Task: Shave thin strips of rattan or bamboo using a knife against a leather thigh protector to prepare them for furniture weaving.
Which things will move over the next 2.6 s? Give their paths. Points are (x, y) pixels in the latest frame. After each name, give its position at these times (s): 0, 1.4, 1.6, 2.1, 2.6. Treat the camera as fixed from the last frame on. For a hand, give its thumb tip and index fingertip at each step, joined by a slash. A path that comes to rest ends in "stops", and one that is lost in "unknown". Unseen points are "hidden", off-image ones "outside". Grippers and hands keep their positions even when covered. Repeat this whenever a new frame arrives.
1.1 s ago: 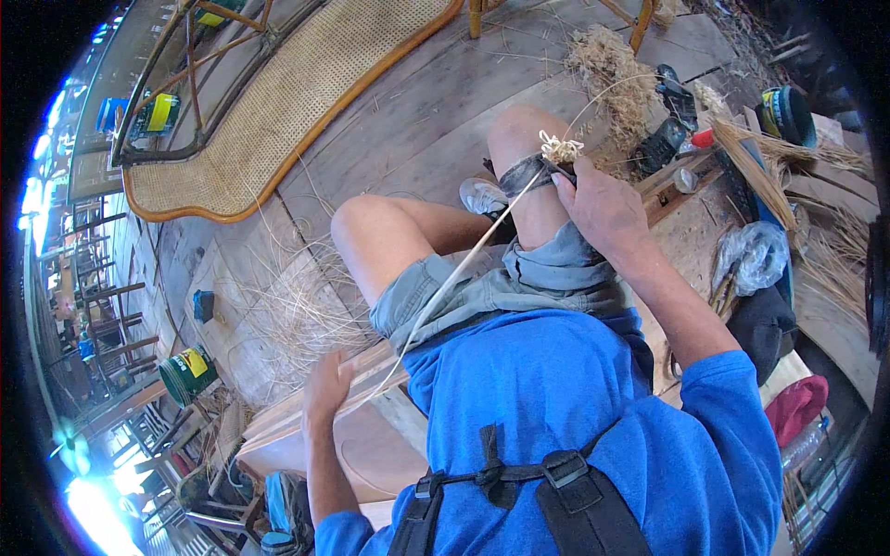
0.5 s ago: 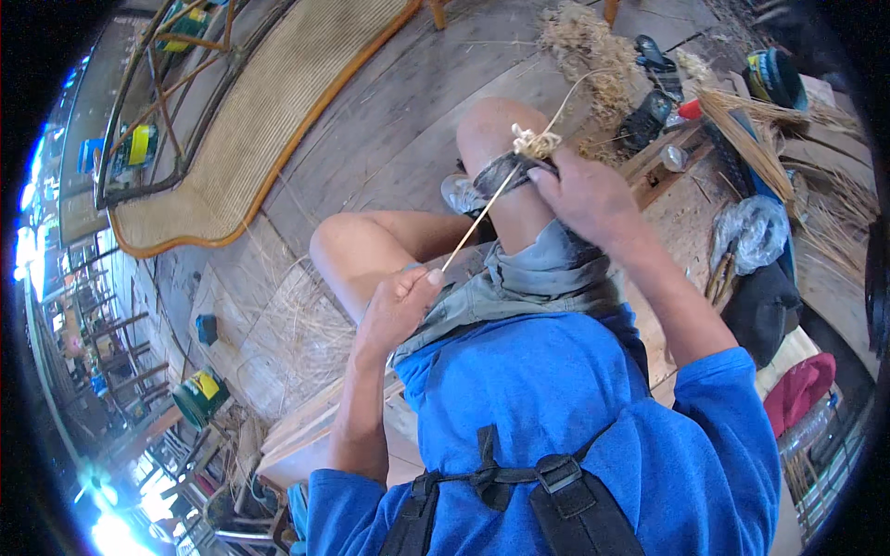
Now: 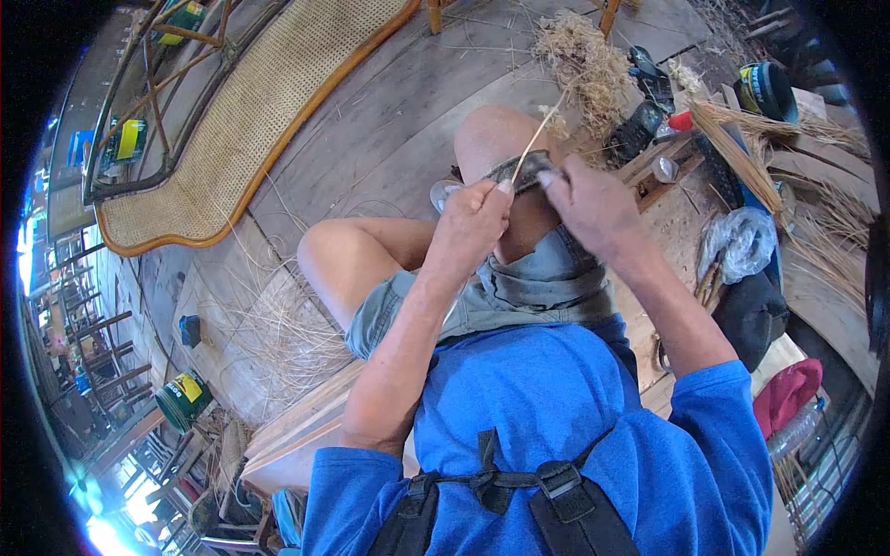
thin pale rattan strip: (520, 164) (479, 247) (447, 283) (519, 181) (380, 345)
small dark knife: (555, 171) (537, 174) (526, 172) (540, 178) (549, 168)
left hand: (506, 185)/(502, 217) (423, 359)/(409, 380) (365, 446)/(359, 455) (505, 194)/(483, 220) (377, 361)/(378, 384)
right hand: (547, 176)/(567, 174) (535, 184)/(554, 165) (523, 179)/(539, 143) (538, 186)/(560, 179) (542, 172)/(558, 154)

